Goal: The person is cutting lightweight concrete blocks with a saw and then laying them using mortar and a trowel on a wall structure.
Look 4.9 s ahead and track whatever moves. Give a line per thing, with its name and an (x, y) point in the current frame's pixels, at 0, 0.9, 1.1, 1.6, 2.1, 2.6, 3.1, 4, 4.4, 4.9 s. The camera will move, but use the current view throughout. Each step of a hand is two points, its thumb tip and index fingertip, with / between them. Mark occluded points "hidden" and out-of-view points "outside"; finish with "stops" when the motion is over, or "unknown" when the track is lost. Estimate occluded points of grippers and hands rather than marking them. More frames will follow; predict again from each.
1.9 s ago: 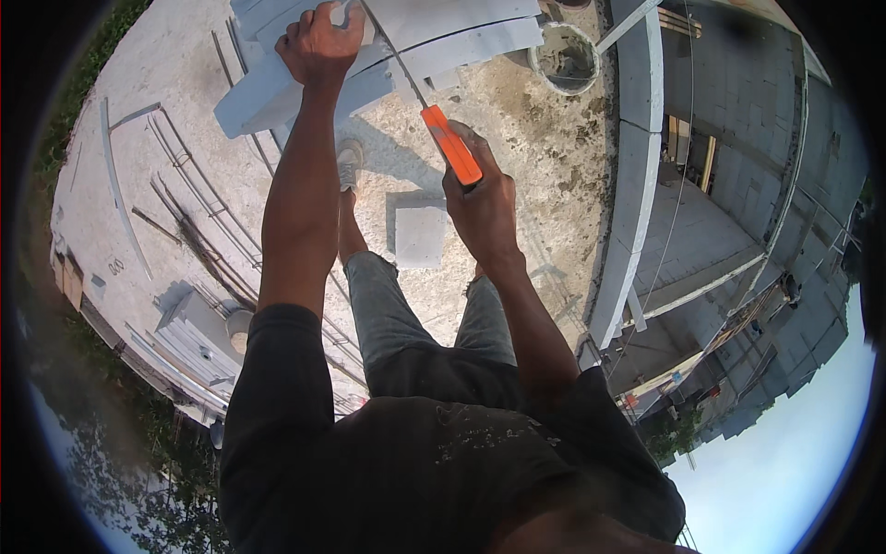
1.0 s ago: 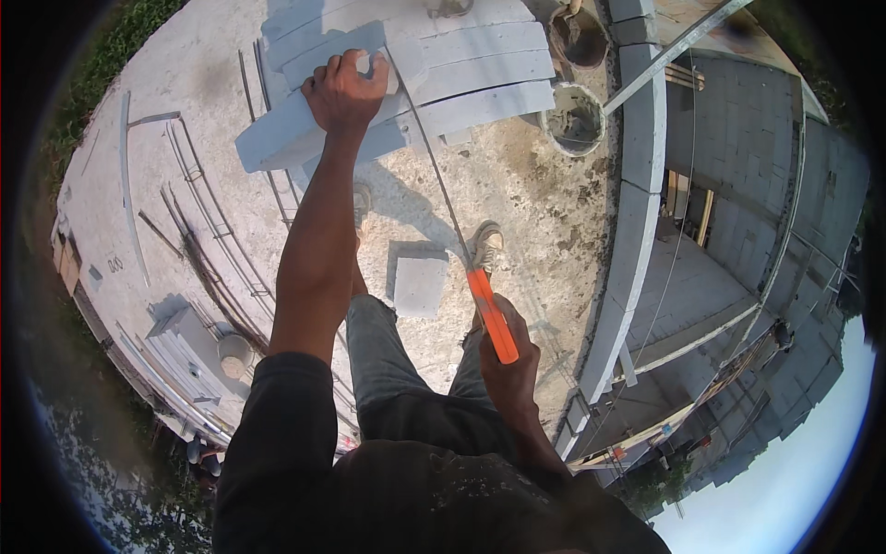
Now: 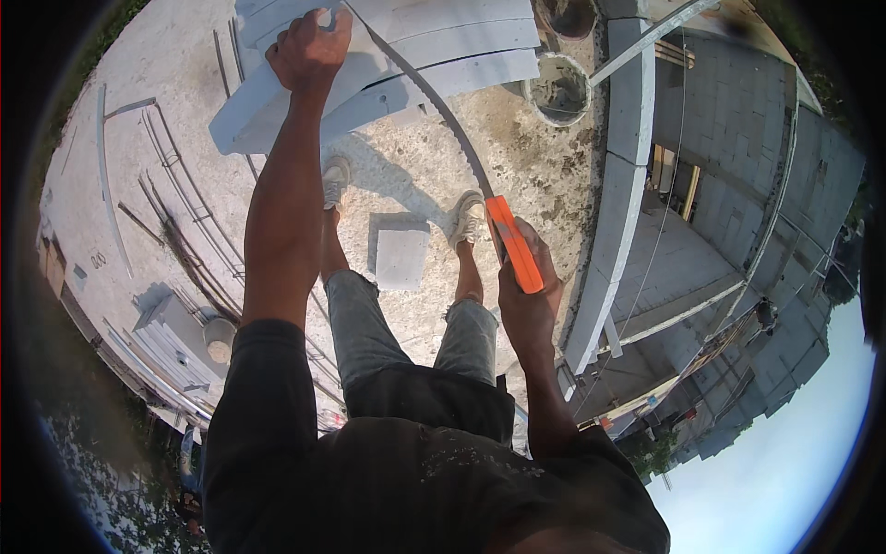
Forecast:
hand saw with orange handle: (480, 177) (398, 79) (443, 207) (441, 197) (435, 175) (403, 99) (408, 108) (416, 125) (405, 102) (423, 146)
large light grey concrete block: (277, 94) (292, 93) (285, 88) (291, 102) (293, 100) (298, 116) (290, 108) (293, 108) (301, 110) (292, 102)
left hand: (341, 19)/(320, 15) (348, 37)/(329, 35) (350, 27)/(332, 27) (356, 47)/(336, 42) (354, 37)/(332, 34) (363, 53)/(340, 49) (359, 42)/(334, 37) (386, 57)/(356, 34) (393, 67)/(363, 36) (381, 56)/(356, 31)
right hand: (503, 273)/(512, 236) (434, 186)/(439, 145) (463, 262)/(473, 220) (464, 261)/(472, 220) (465, 254)/(470, 217) (449, 175)/(447, 136) (448, 200)/(448, 163) (451, 204)/(451, 166) (441, 186)/(442, 150) (452, 224)/(453, 195)

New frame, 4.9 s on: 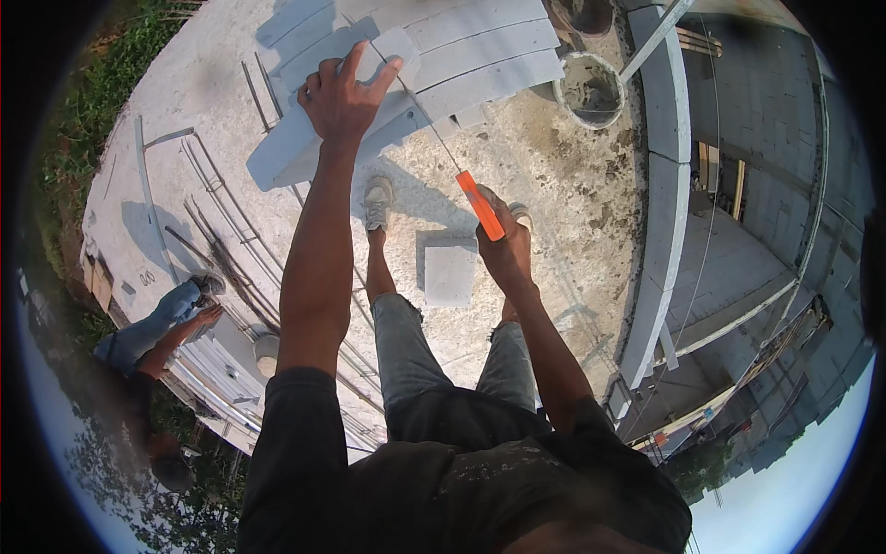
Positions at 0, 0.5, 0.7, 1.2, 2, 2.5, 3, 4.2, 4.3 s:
hand saw with orange handle: (451, 158) (464, 194) (466, 189) (431, 147) (459, 218) (463, 228) (416, 148) (393, 90) (385, 74)
large light grey concrete block: (314, 125) (321, 134) (326, 133) (333, 135) (354, 121) (356, 118) stops
small concrete block offcut: hidden hidden hidden (393, 78) (360, 78) (423, 78) (454, 84) stops
left hand: (395, 72)/(367, 50) (410, 87)/(375, 62) (413, 89)/(377, 64) (407, 91)/(375, 66) (391, 97)/(365, 69) (382, 93)/(356, 68) (386, 91)/(358, 66) (394, 96)/(366, 69) (395, 97)/(366, 70)
right hand: (488, 236)/(487, 206) (498, 248)/(496, 218) (497, 248)/(496, 215) (477, 224)/(473, 188) (496, 268)/(496, 241) (499, 297)/(498, 265) (487, 235)/(477, 201) (475, 149)/(471, 117) (473, 134)/(467, 102)

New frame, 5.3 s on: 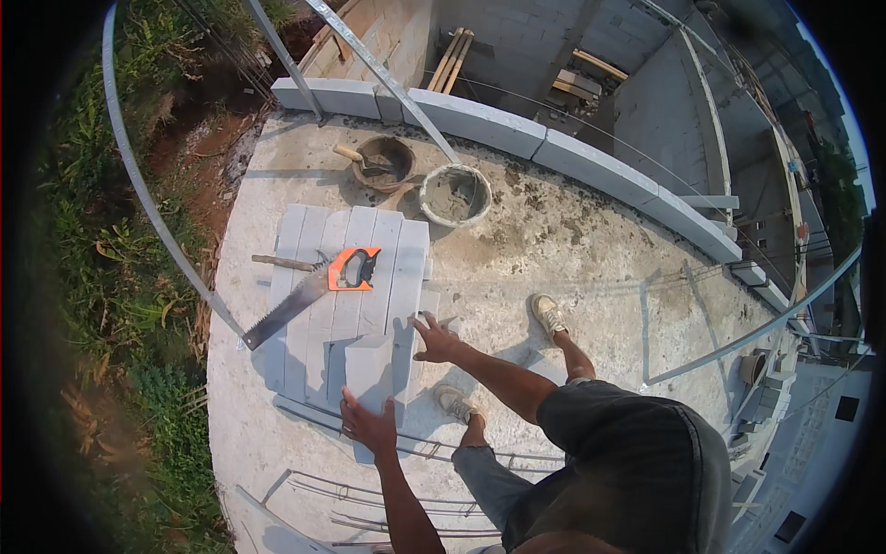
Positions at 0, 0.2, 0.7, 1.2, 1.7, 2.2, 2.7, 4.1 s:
large light grey concrete block: (368, 381) (369, 382) (368, 383) (434, 478) (494, 536) hidden hidden hidden
left hand: (387, 398)/(340, 384) (387, 412)/(345, 396) (389, 415)/(340, 395) (464, 497)/(420, 497) (527, 542)/(504, 553) unknown
right hand: (419, 358)/(411, 318) (406, 342)/(403, 310) (566, 403)/(575, 377) (631, 373)/(624, 355) (580, 354)/(577, 353) (527, 370)/(524, 358) (640, 330)/(643, 317) (556, 417)/(551, 408)

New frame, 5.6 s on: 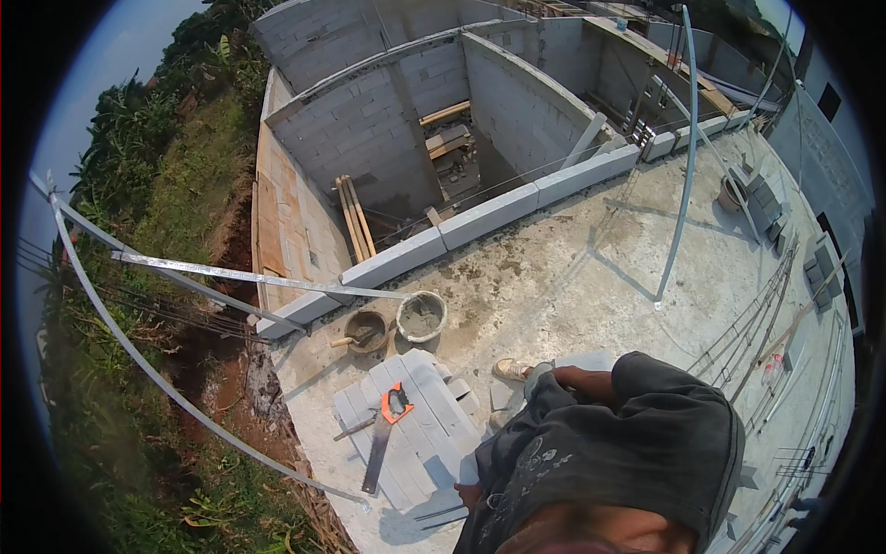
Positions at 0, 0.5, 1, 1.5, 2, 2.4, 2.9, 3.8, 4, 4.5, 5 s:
large light grey concrete block: hidden hidden (474, 481) (482, 469) (491, 422) (482, 403) (466, 411) (383, 421) (316, 425) (235, 377) (223, 338)
right hand: (535, 388)/(530, 382) (520, 393)/(499, 391) (533, 372)/(518, 364) (511, 322)/(497, 319) (497, 231)/(487, 230) (432, 243)/(421, 244) (304, 272)/(294, 273) (230, 264)/(230, 249) (232, 272)/(230, 258) (237, 282)/(229, 266) (217, 305)/(224, 304)

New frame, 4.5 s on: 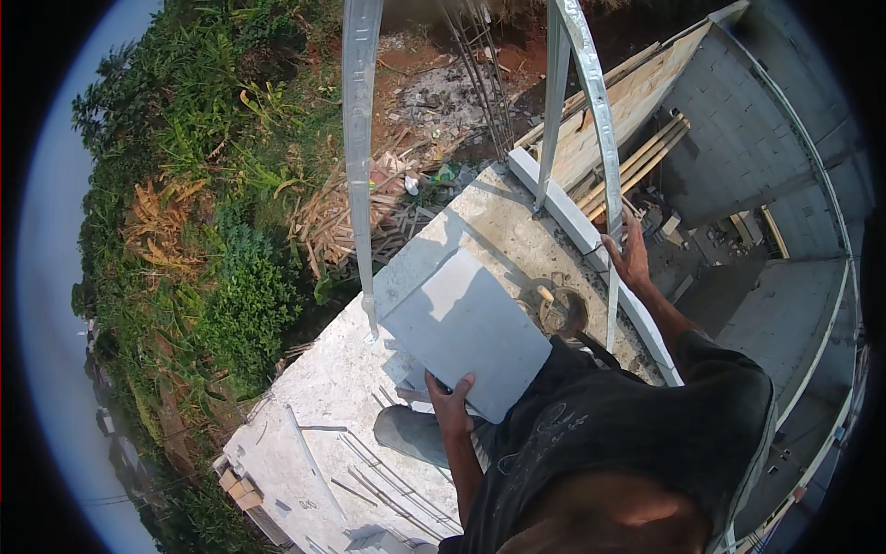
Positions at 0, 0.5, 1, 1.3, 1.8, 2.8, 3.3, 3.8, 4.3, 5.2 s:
large light grey concrete block: (468, 332) (519, 297) (518, 239) (528, 250) (546, 276) (550, 277) (554, 249) (563, 258) (559, 263) (566, 258)
trowel with wooden handle: (548, 302) (548, 302) (548, 302) (548, 302) (548, 302) (548, 302) (548, 302) (548, 302) (558, 307) (546, 321)
left hand: (472, 377)/(437, 357) (490, 344)/(479, 312) (461, 288)/(449, 267) (465, 244)/(442, 217) (530, 265)/(549, 247) (517, 261)/(552, 233) (526, 247)/(548, 217) (542, 251)/(561, 233) (545, 263)/(570, 254) (549, 254)/(569, 234)
right hand: (609, 247)/(627, 215) (574, 295)/(570, 254) (545, 282)/(563, 220) (536, 288)/(554, 229) (512, 280)/(524, 241) (516, 262)/(529, 243) (528, 233)/(530, 226) (543, 244)/(546, 237) (551, 294)/(560, 302) (523, 315)/(533, 326)

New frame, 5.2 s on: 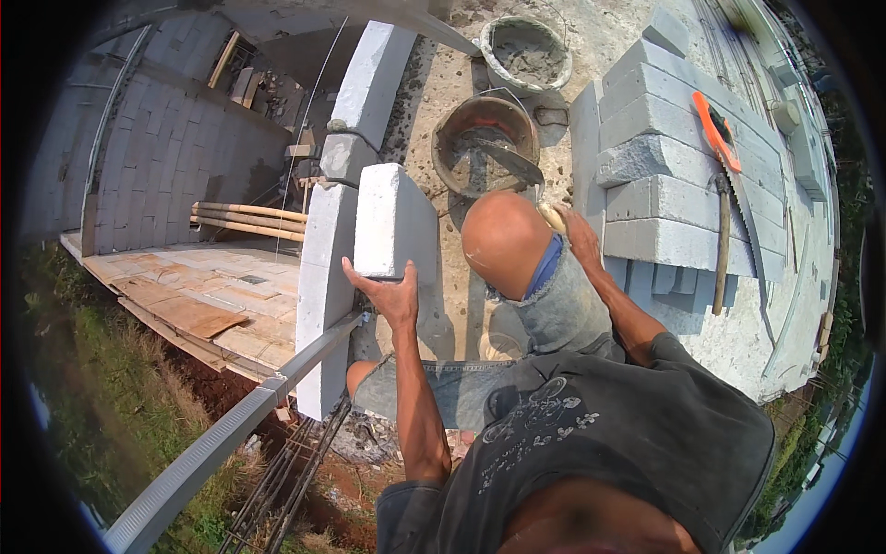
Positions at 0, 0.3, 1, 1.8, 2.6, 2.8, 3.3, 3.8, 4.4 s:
large light grey concrete block: (393, 224) (403, 248) (387, 269) (386, 279) (393, 275) stops
trowel with wooden handle: (523, 173) (544, 130) (434, 223) (444, 240) (461, 211) (451, 237) (438, 280) (457, 257) (549, 44)
left hand: (411, 261)/(346, 256) (416, 281)/(366, 265) (392, 294)/(334, 271) (394, 306)/(339, 283) (397, 310)/(342, 286) (397, 306)/(342, 286) (398, 304)/(341, 286) (393, 306)/(337, 289) (395, 312)/(339, 295)
right hand: (547, 219)/(553, 188) (558, 193)/(568, 168) (470, 281)/(472, 242) (489, 266)/(482, 268) (511, 252)/(500, 226) (509, 274)/(486, 246) (505, 318)/(479, 285) (502, 306)/(486, 274) (584, 47)/(583, 50)

